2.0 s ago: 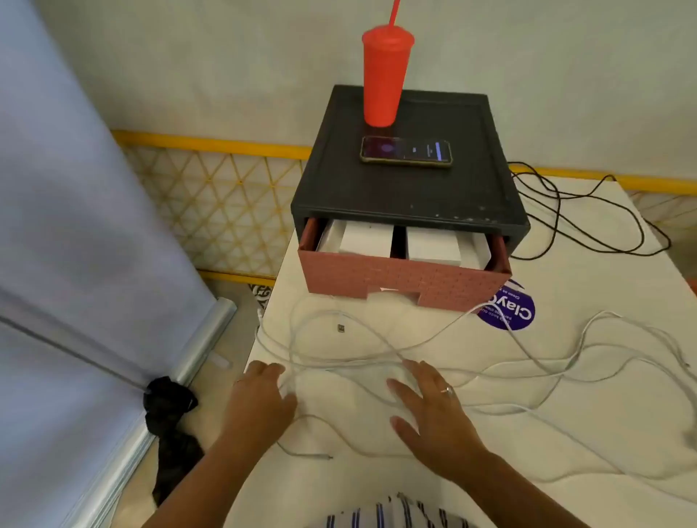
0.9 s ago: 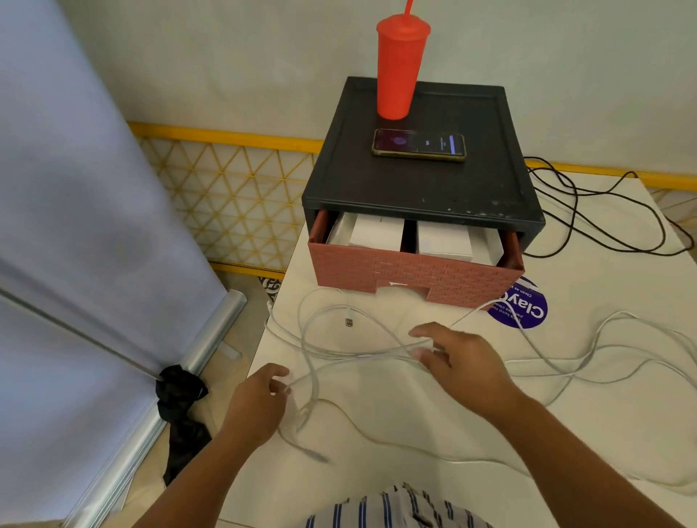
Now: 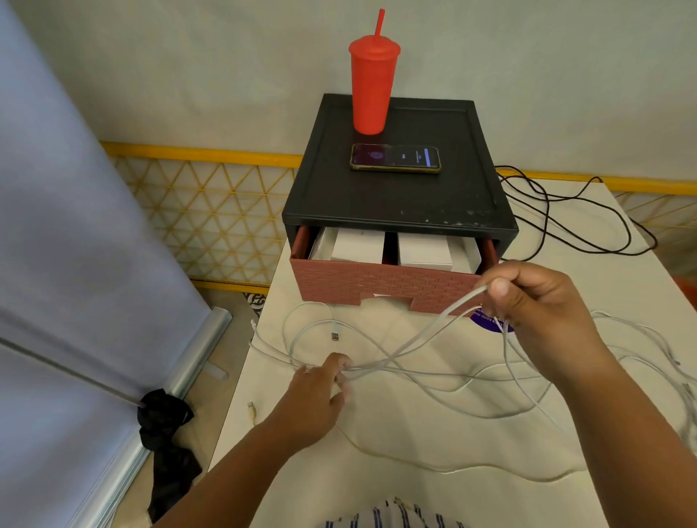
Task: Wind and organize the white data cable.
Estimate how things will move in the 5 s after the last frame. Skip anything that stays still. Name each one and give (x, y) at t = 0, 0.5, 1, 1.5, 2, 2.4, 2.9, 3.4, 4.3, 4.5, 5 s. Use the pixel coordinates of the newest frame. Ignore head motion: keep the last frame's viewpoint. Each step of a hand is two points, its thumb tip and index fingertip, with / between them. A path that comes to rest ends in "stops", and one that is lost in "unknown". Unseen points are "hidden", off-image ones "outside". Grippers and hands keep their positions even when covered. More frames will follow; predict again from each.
white data cable: (457, 303) (462, 290) (415, 266) (392, 265) (369, 332) (392, 293) (501, 272) (470, 245) (427, 300) (422, 300) (421, 292)
left hand: (349, 383)/(353, 359) (333, 368)/(327, 389) (328, 345)/(348, 366) (290, 272)/(322, 282) (324, 229)/(344, 225) (387, 302)/(392, 304) (394, 283)/(368, 309) (338, 240)/(338, 291) (448, 348)/(449, 343) (439, 351)/(446, 320) (394, 313)/(417, 308)
right hand: (499, 281)/(470, 291) (546, 247)/(534, 254) (494, 285)/(477, 287) (473, 325)/(452, 312) (418, 381)/(394, 370) (464, 355)/(437, 337) outside/(693, 254) (680, 285)/(672, 265) (455, 292)/(433, 286) (455, 293)/(438, 274) (453, 284)/(445, 288)

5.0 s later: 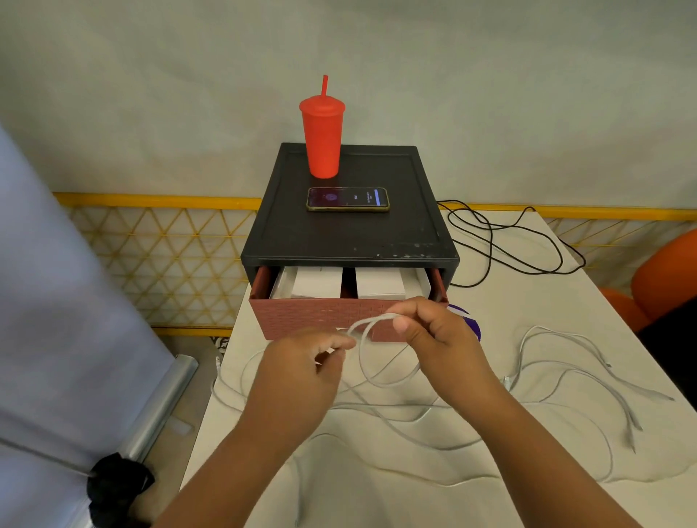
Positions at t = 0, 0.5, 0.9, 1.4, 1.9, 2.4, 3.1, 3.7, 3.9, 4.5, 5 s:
white data cable: (370, 322) (378, 324) (347, 371) (314, 317) (359, 340) (343, 305) (371, 316) (324, 288) (352, 315) (352, 315) (307, 320)
left hand: (343, 344)/(363, 338) (374, 362)/(371, 336) (369, 328)/(362, 358) (296, 286)/(331, 264) (363, 330)/(383, 357) (325, 306)/(378, 312) (348, 312)/(357, 341) (345, 310)/(360, 286) (370, 334)/(379, 366) (313, 296)/(325, 341) (306, 309)/(331, 276)
right hand: (394, 313)/(384, 318) (399, 306)/(390, 298) (365, 329)/(353, 323) (371, 363)/(355, 351) (356, 370)/(345, 378) (367, 311)/(351, 349) (396, 301)/(380, 324) (347, 367)/(339, 370) (369, 351)/(369, 352) (382, 324)/(370, 326) (339, 393)/(324, 361)

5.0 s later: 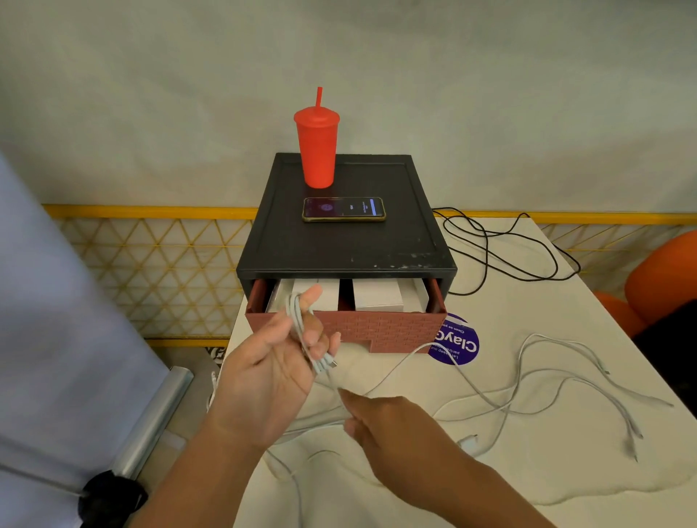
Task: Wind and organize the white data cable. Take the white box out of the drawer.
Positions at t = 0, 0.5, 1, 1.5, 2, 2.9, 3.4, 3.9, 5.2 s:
white data cable: (305, 337) (353, 372) (365, 371) (361, 364) (369, 379) (495, 453) (534, 450) (538, 455) (525, 452)
left hand: (305, 330)/(329, 292) (371, 432)/(378, 393) (343, 345)/(340, 396) (333, 331)/(337, 380) (355, 351)/(363, 370) (478, 431)/(476, 414) (517, 436)/(513, 427) (524, 441)/(518, 439) (330, 323)/(350, 331)
right hand: (339, 412)/(323, 379) (367, 399)/(355, 400) (385, 359)/(355, 353) (360, 392)/(365, 338) (371, 383)/(375, 363) (515, 439)/(512, 432) (552, 438)/(550, 432) (552, 436)/(544, 428) (418, 281)/(427, 256)

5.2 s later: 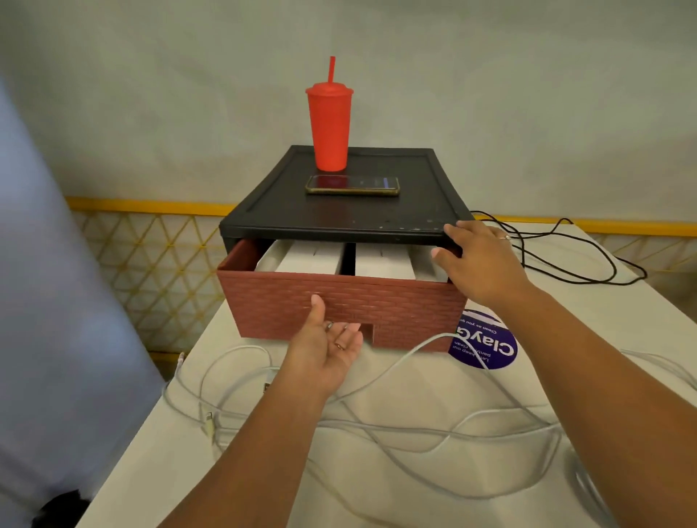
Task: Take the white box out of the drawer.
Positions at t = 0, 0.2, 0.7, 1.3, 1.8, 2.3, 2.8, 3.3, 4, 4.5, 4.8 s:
white data cable: (588, 492) (588, 492) (588, 492) (588, 492) (588, 492) (588, 492) (588, 492) (588, 492) (588, 492) (588, 492) (602, 482)
red-brown plastic drawer: (341, 305) (340, 319) (334, 354) (326, 424) (326, 419) (327, 423) (314, 445) stops
white cardboard box: (389, 262) (389, 262) (389, 262) (389, 262) (389, 262) (389, 262) (388, 319) (439, 300) (480, 525) outside outside
left hand: (321, 291)/(346, 308) (317, 307)/(345, 322) (305, 344)/(332, 359) (292, 403)/(329, 418) (284, 396)/(320, 401) (289, 398)/(320, 406) (303, 414)/(321, 429) (311, 448)/(313, 452) outside/(375, 437) outside/(302, 493) outside/(310, 505)
right hand: (433, 243)/(445, 219) (436, 244)/(443, 220) (449, 245)/(444, 220) (443, 247)/(445, 222) (428, 229)/(447, 218) (433, 229)/(454, 217) (444, 311)/(451, 297) (512, 236)/(513, 248) (576, 375)/(591, 386) (540, 501)/(540, 518) (611, 515)/(603, 480)

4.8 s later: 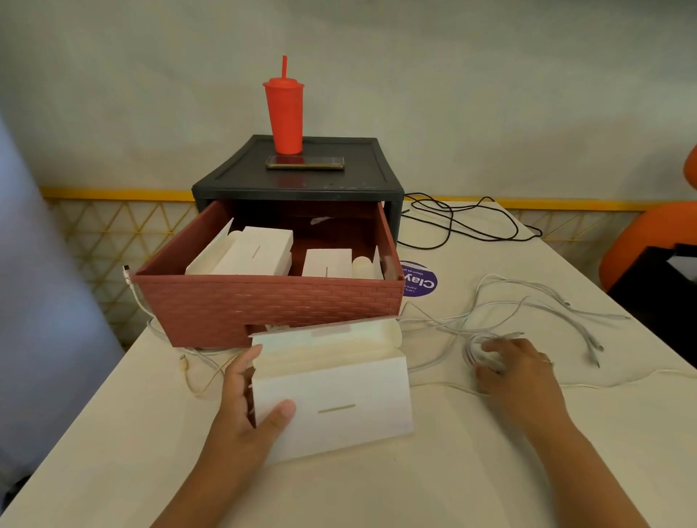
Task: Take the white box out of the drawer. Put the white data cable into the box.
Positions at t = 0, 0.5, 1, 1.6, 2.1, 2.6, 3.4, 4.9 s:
white data cable: (481, 352) (491, 330) (366, 372) (367, 385) hidden hidden hidden hidden
white cardboard box: (331, 392) (328, 387) (328, 378) (321, 378) (415, 397) (548, 432) (564, 434) (564, 434)
pale yellow cable: (446, 385) (446, 385) (446, 385) (446, 385) (446, 385) (446, 385) (328, 387) (330, 365)
left hand: (301, 401)/(269, 345) (297, 420)/(262, 321) (310, 425)/(274, 325) (306, 422)/(268, 324) (380, 406)/(346, 328) (490, 423)/(468, 369) (219, 381)/(224, 359) (263, 286)/(259, 271)
right hand: (484, 367)/(482, 350) (505, 324)/(492, 318) (364, 354)/(357, 356) (368, 402)/(361, 384) (479, 381)/(460, 352) (592, 398)/(597, 433) (381, 385)/(373, 359) (429, 425)/(414, 432)

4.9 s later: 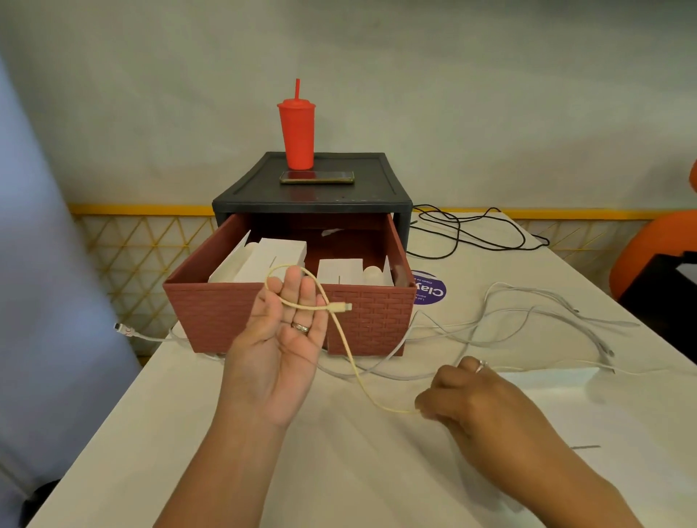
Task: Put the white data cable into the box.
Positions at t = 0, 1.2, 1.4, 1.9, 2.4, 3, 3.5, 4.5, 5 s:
pale yellow cable: (351, 359) (465, 308) (460, 292) (427, 289) (408, 300) (399, 344) (390, 311) (389, 323) (383, 320)
left hand: (286, 290)/(283, 276) (376, 329)/(360, 354) (342, 303)/(328, 339) (306, 296)/(302, 336) (313, 313)/(313, 351) (347, 336)/(370, 366) (373, 373)/(376, 344) (362, 355)/(353, 331) (365, 355)/(376, 341)
right hand: (442, 425)/(428, 431) (537, 298)/(520, 288) (627, 287)/(606, 281) (499, 242)/(475, 236) (508, 293)/(467, 273) (369, 343)/(341, 330) (399, 311)/(378, 318) (394, 338)/(366, 310) (397, 325)/(377, 298)

